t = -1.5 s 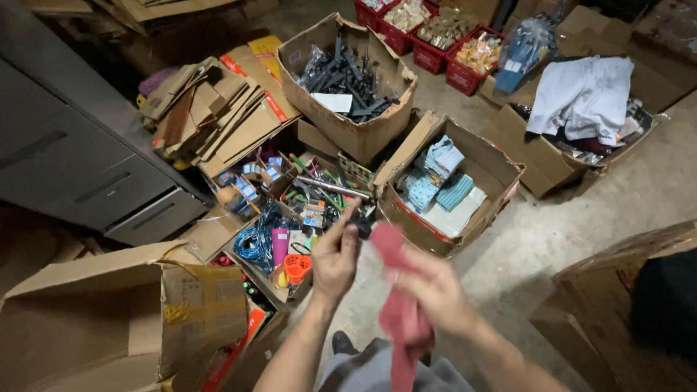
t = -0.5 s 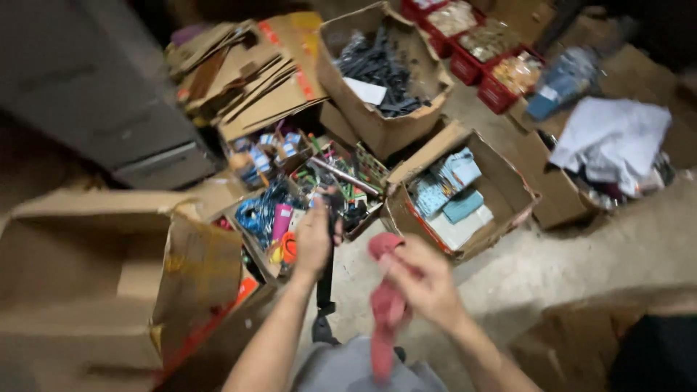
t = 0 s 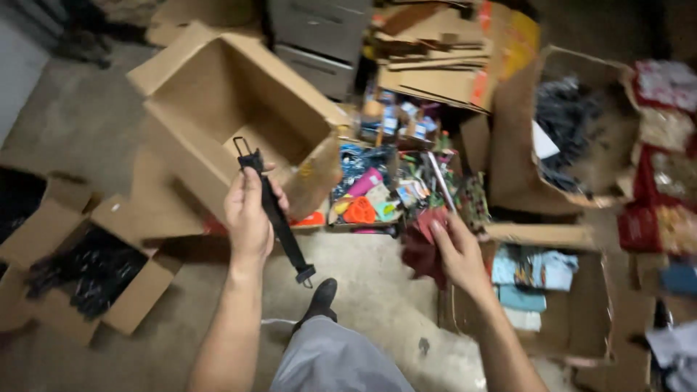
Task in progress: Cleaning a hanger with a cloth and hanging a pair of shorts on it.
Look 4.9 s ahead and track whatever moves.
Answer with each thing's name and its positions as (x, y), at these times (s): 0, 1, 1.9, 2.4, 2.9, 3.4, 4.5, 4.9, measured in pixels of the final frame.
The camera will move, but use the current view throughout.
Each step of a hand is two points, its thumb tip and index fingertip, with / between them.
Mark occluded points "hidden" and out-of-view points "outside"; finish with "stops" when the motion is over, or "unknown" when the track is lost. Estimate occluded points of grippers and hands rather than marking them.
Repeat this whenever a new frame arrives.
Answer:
black clip hanger: (277, 218) (392, 214) outside outside outside outside outside outside
red cleaning cloth: (425, 248) (314, 159) hidden hidden hidden hidden hidden hidden
left hand: (246, 171)/(271, 167) (455, 243)/(464, 183) outside outside outside outside outside outside
right hand: (435, 227)/(436, 212) (469, 233)/(464, 226) outside outside outside outside outside outside

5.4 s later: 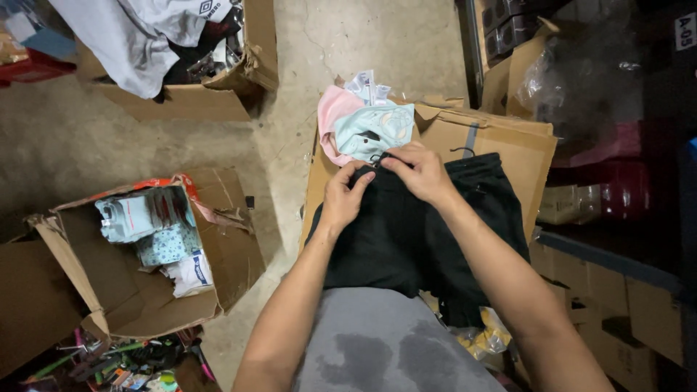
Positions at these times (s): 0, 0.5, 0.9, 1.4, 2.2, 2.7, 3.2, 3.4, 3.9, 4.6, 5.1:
black clip hanger: (436, 166) (429, 169) (443, 163) (431, 163) (433, 158) (439, 160) (432, 159) (442, 174) (416, 267) outside outside
black shorts: (416, 231) (415, 232) (421, 231) (417, 238) (423, 239) (419, 238) (405, 236) (414, 238) (402, 259) (114, 330) (67, 275)
left hand: (372, 175)/(372, 170) (367, 168)/(366, 163) (402, 166)/(400, 158) (495, 178)/(488, 161) (499, 156)/(493, 154) (503, 165)/(498, 152) (372, 165)/(349, 156) (377, 172)/(351, 162) (256, 275)/(226, 282) outside outside
right hand: (388, 162)/(389, 153) (378, 165)/(383, 151) (517, 165)/(522, 157) (490, 178)/(491, 169) (495, 182)/(491, 174) (495, 179)/(494, 172) (479, 158)/(491, 154) (498, 181)/(513, 172) (530, 218)/(570, 200) outside outside

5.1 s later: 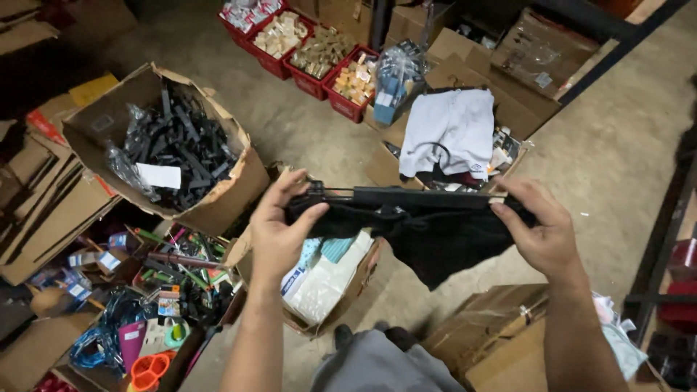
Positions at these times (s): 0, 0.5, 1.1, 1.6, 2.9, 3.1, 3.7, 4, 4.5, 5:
black clip hanger: (414, 197) (487, 145) (536, 85) (489, 70) (490, 54) (490, 54) hidden hidden hidden hidden
black shorts: (419, 231) (441, 233) (463, 181) (455, 172) (438, 145) stops
left hand: (323, 208)/(304, 174) (464, 145)/(458, 98) (512, 63)/(509, 49) (441, 79)/(438, 80) (469, 127)/(463, 125) (454, 137)/(446, 133) (385, 199)/(384, 193) (403, 240)/(405, 233) (482, 364)/(490, 357) outside
right hand: (497, 206)/(505, 174) (539, 163)/(535, 154) (561, 109)/(561, 102) (529, 89)/(527, 85) (492, 159)/(489, 155) (489, 158)/(487, 151) (426, 224)/(427, 214) (414, 269)/(417, 257) outside outside

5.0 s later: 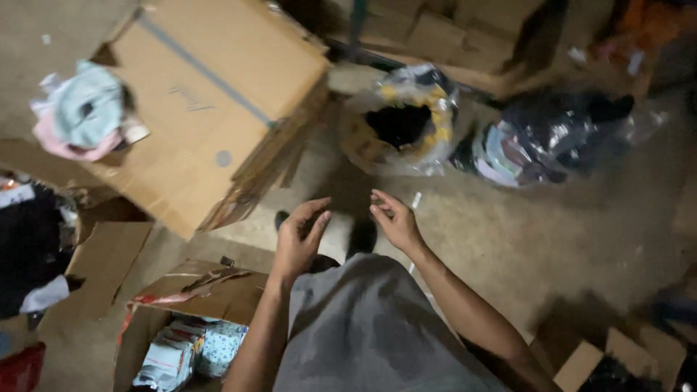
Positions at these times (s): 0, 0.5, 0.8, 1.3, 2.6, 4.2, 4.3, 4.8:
black shorts: (397, 123) (397, 123) (397, 123) (397, 123) (399, 140) (418, 69) (434, 110) (368, 247)
clear plastic bag with yellow tape: (397, 128) (397, 128) (397, 128) (397, 128) (400, 136) (426, 120) stops
left hand: (328, 215)/(329, 202) (350, 173)/(345, 168) (348, 169)/(337, 170) (356, 139)/(328, 146) (357, 125)/(353, 124) (423, 98)/(389, 62) (410, 140)/(378, 105) (315, 218)/(305, 195)
right hand: (374, 207)/(375, 189) (409, 190)/(412, 178) (407, 171)/(409, 166) (405, 134)/(405, 134) (420, 132)/(421, 129) (487, 66)/(442, 19) (446, 78)/(434, 27) (412, 184)/(381, 121)

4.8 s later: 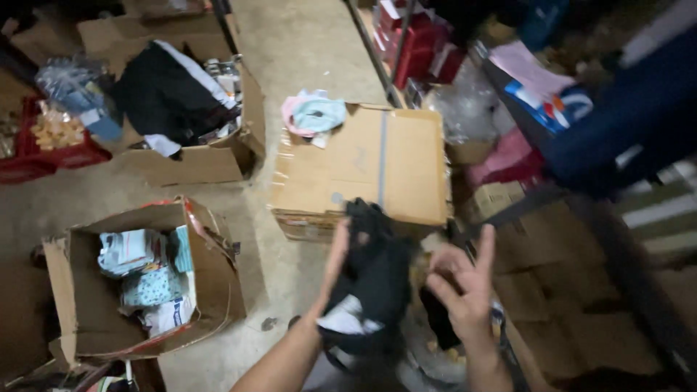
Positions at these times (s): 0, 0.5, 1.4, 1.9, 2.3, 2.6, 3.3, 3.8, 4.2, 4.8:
black shorts: (368, 283) (303, 263) (364, 170) (357, 177) (353, 176) (357, 172) (356, 167) (357, 170) (356, 167) (358, 177)
left hand: (366, 234)/(373, 223) (273, 212)/(278, 203) (290, 130)/(286, 128) (345, 174)/(349, 166) (347, 163)/(357, 156) (346, 143)/(349, 146) (344, 138)/(346, 135) (350, 138)/(349, 133) (322, 141)/(322, 138) (350, 158)/(347, 149)
right hand: (424, 289)/(445, 241) (328, 254)/(345, 208) (428, 118)/(434, 115) (355, 174)/(361, 167) (385, 150)/(383, 149) (380, 148)/(380, 142) (360, 139)/(362, 138) (356, 145)/(353, 145) (375, 141)/(376, 138) (358, 156)/(360, 149)

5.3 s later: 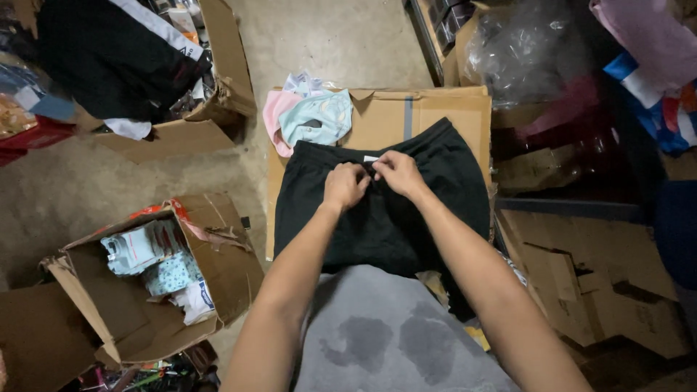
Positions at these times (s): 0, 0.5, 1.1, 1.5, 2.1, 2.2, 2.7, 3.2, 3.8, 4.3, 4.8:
left hand: (367, 178)/(362, 176) (358, 162)/(362, 172) (367, 162)/(368, 157) (370, 169)/(371, 156) (367, 178)/(366, 163) (368, 176)/(360, 162) (366, 172)/(359, 167) (372, 180)/(368, 173) (364, 186)/(361, 183) (325, 171)/(296, 154) (314, 177)/(303, 171)
right hand: (378, 165)/(380, 167) (390, 159)/(386, 162) (377, 159)/(379, 155) (380, 163)/(382, 152) (379, 174)/(378, 166) (380, 173)/(380, 165) (374, 182)/(374, 169) (377, 172)/(372, 172) (390, 169)/(396, 168) (432, 148)/(451, 128) (486, 143)/(492, 134)

